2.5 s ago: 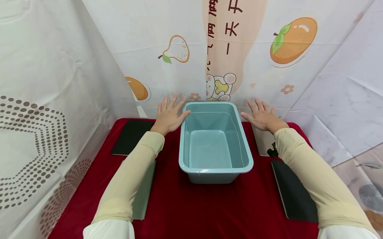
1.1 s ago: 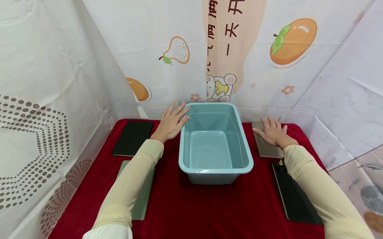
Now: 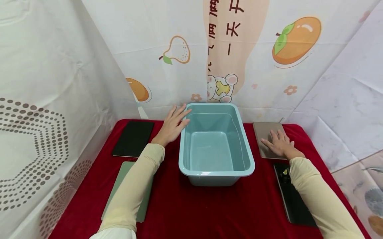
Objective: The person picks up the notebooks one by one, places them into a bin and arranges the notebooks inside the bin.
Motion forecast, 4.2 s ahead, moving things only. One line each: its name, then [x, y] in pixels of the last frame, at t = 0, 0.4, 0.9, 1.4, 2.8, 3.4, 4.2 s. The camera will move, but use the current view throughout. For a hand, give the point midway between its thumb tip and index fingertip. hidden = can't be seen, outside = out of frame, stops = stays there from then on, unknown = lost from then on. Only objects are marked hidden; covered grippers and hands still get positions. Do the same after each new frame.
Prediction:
right hand: [268, 136] [270, 141] [276, 145] [278, 146] [282, 141] [283, 138] [287, 133]

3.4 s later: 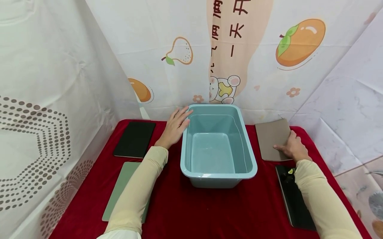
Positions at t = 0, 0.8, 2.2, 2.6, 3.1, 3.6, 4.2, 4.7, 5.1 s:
taupe notebook: [275, 140] [275, 139] [279, 134] [278, 131] [278, 126] [278, 122] [273, 116] [270, 111] [261, 111]
right hand: [285, 140] [290, 135] [294, 130] [295, 127] [295, 121] [296, 116] [289, 109] [285, 104] [276, 104]

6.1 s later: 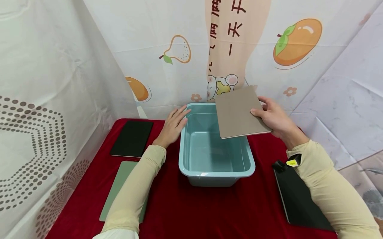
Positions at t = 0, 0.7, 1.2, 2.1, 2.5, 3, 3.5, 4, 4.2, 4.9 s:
taupe notebook: [241, 113] [230, 116] [224, 120] [212, 130] [209, 130] [207, 131] [206, 136] [205, 137] [206, 138] [204, 142]
right hand: [251, 102] [243, 102] [233, 106] [216, 119] [213, 121] [213, 121] [211, 123] [210, 124] [210, 126] [210, 129]

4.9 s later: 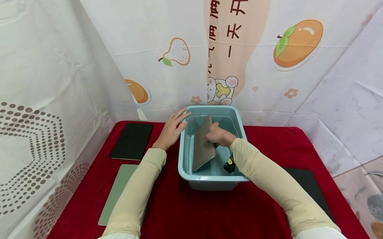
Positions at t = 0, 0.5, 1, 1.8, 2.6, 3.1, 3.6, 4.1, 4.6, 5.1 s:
taupe notebook: [203, 144] [205, 146] [203, 146] [206, 148] [208, 153] stops
right hand: [209, 132] [213, 132] [210, 134] [211, 140] [204, 141] [203, 128] [203, 125] [206, 122] [212, 118] [215, 115]

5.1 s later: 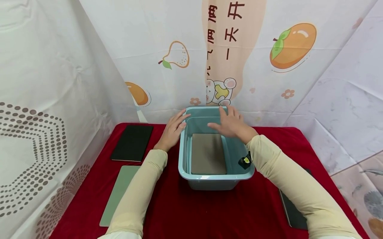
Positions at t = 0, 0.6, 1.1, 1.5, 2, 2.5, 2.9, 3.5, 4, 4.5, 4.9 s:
right hand: [214, 115] [219, 115] [230, 114] [235, 114] [245, 119] [252, 124] [259, 131] [276, 141] [287, 149] [293, 158] [292, 165]

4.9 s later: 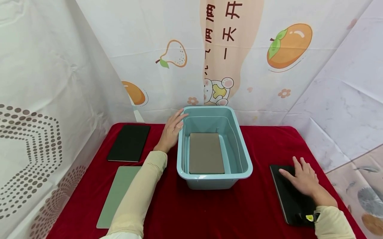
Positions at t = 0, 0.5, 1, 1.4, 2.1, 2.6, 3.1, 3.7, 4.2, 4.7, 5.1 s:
black notebook: [296, 195] [296, 195] [296, 195] [296, 195] [296, 194] [298, 195] [298, 193] [298, 191] [298, 190] [297, 184] [297, 177]
right hand: [289, 164] [291, 169] [299, 175] [303, 182] [305, 180] [306, 176] [305, 174] [307, 168] [308, 166] [309, 161] [308, 154]

